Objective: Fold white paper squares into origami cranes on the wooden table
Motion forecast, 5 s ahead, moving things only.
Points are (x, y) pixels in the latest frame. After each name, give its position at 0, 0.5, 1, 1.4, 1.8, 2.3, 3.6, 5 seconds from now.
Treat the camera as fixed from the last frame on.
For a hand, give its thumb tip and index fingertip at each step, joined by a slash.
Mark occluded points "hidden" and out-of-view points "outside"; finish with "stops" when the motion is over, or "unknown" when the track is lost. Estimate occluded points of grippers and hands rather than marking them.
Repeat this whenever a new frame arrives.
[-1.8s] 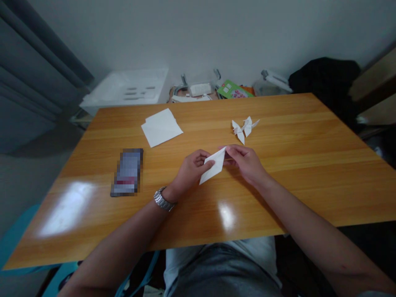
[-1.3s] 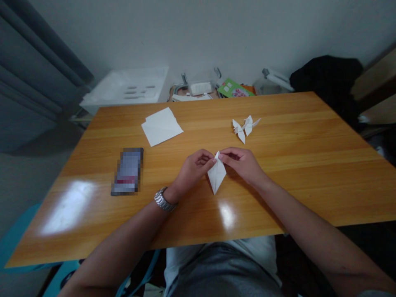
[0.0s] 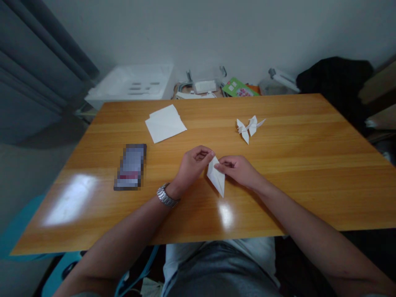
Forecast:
partly folded white origami paper: (217, 175) (220, 175) (222, 176) (222, 178) (224, 178) (225, 178) (226, 179) (228, 175)
right hand: (214, 167)/(217, 172) (215, 160)/(215, 165) (215, 162)/(216, 168) (215, 159)/(218, 167) (216, 160)/(219, 168) (217, 159)/(221, 168) (217, 161)/(218, 167) (214, 166)/(215, 169)

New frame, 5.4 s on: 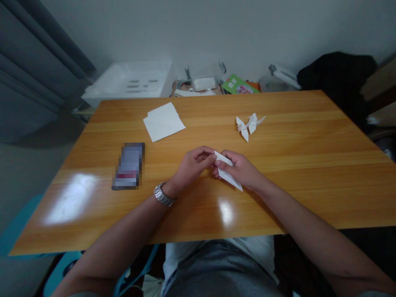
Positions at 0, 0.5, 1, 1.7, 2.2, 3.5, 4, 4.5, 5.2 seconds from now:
partly folded white origami paper: (228, 172) (227, 173) (227, 174) (228, 174) (227, 175) (223, 149) (221, 155) stops
left hand: (218, 158)/(216, 156) (218, 156)/(216, 157) (218, 155)/(215, 157) (218, 157)/(215, 157) (217, 156)/(214, 157) (204, 147)/(204, 152) (206, 153)/(210, 151) (220, 180)/(225, 161) (227, 182)/(226, 161)
right hand: (215, 161)/(217, 165) (218, 156)/(217, 166) (218, 157)/(216, 166) (218, 157)/(215, 167) (217, 158)/(216, 168) (225, 150)/(228, 143) (224, 156)/(221, 148) (224, 155)/(222, 148) (235, 168)/(229, 154)

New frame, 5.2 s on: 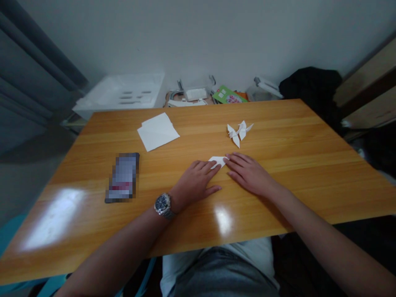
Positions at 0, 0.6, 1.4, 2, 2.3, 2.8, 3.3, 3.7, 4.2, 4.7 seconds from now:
partly folded white origami paper: (217, 163) (216, 163) (215, 162) (215, 163) (215, 163) (214, 163) (213, 163) (213, 163) (211, 158) (208, 157)
left hand: (222, 188)/(221, 167) (222, 191)/(222, 166) (222, 191)/(221, 165) (222, 191)/(220, 166) (222, 191)/(220, 166) (206, 187)/(206, 167) (201, 190)/(199, 169) (203, 180)/(196, 168) (211, 177)/(211, 161) (209, 175)/(211, 161)
right hand: (230, 173)/(224, 161) (234, 175)/(227, 161) (227, 181)/(220, 163) (233, 170)/(230, 153) (223, 178)/(219, 159) (223, 178)/(219, 159) unknown

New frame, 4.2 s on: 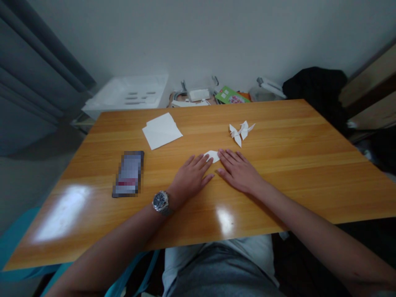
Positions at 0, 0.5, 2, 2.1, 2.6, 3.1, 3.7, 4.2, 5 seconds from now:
left hand: (213, 175)/(213, 160) (211, 174)/(213, 160) (210, 166)/(210, 152) (210, 166)/(210, 152) (210, 164)/(209, 153) (208, 166)/(209, 162) (209, 166)/(209, 163) (210, 165)/(209, 165) (204, 162)/(206, 160)
right hand: (218, 170)/(217, 153) (210, 166)/(208, 148) (221, 159)/(222, 146) (221, 159)/(222, 146) (216, 163)/(210, 159) (215, 164)/(210, 162) (213, 165)/(211, 165) (212, 164)/(211, 165) (212, 166)/(210, 161)

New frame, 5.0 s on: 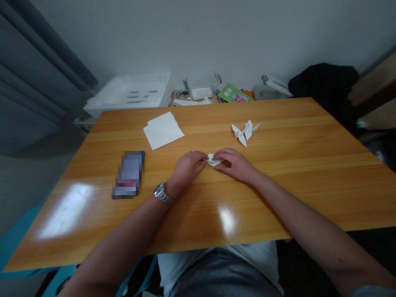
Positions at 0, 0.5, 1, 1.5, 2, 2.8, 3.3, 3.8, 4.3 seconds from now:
left hand: (206, 162)/(209, 161) (207, 159)/(207, 153) (208, 160)/(211, 157) (211, 172)/(215, 162) (211, 170)/(214, 159) (210, 167)/(212, 158) stops
right hand: (215, 166)/(212, 162) (220, 157)/(218, 157) (220, 159)/(219, 156) (221, 161)/(217, 160) (219, 164)/(215, 158) (219, 165)/(213, 159) (220, 161)/(220, 162) (223, 164)/(218, 164) (219, 175)/(215, 167)

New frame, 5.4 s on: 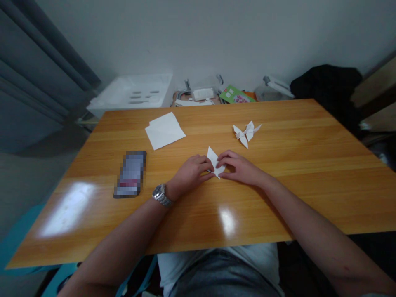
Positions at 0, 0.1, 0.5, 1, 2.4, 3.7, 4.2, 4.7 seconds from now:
left hand: (215, 175)/(213, 173) (215, 174)/(213, 174) (214, 173)/(212, 174) (213, 167)/(211, 168) (211, 163)/(210, 164) (208, 158)/(206, 152) (206, 160)/(205, 155) (208, 155)/(209, 151)
right hand: (220, 175)/(217, 170) (220, 174)/(217, 170) (220, 173)/(217, 169) (219, 174)/(216, 167) (218, 161)/(218, 163) (216, 159)/(216, 155) stops

